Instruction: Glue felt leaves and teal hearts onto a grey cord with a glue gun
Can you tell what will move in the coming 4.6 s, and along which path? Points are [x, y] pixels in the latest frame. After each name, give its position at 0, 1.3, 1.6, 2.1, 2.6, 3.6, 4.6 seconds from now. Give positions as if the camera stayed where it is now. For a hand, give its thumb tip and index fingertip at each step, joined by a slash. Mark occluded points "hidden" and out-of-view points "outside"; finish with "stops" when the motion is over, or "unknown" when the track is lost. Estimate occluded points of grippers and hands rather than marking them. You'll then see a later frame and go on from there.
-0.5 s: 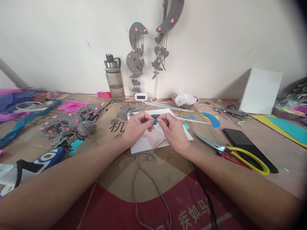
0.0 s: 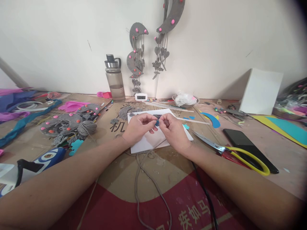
grey cord: [136, 188] [137, 189] [142, 188] [145, 203] [128, 185] [128, 187] [128, 188]
small teal felt heart: [157, 123] [157, 126] [149, 116] [140, 110] [141, 110] stops
blue hot glue gun: [158, 117] [158, 117] [158, 117] [158, 117] [164, 120] [162, 112] [161, 114]
left hand: [158, 122]/[158, 121] [157, 124]/[158, 125] [149, 115]/[148, 116] [140, 108]/[137, 110] [141, 109]/[138, 111] [142, 109]/[140, 111] [143, 110]/[140, 112]
right hand: [161, 122]/[161, 124] [161, 124]/[160, 125] [159, 123]/[157, 124] [134, 170]/[136, 168] [164, 123]/[171, 121] [160, 123]/[159, 119] [159, 124]/[158, 120]

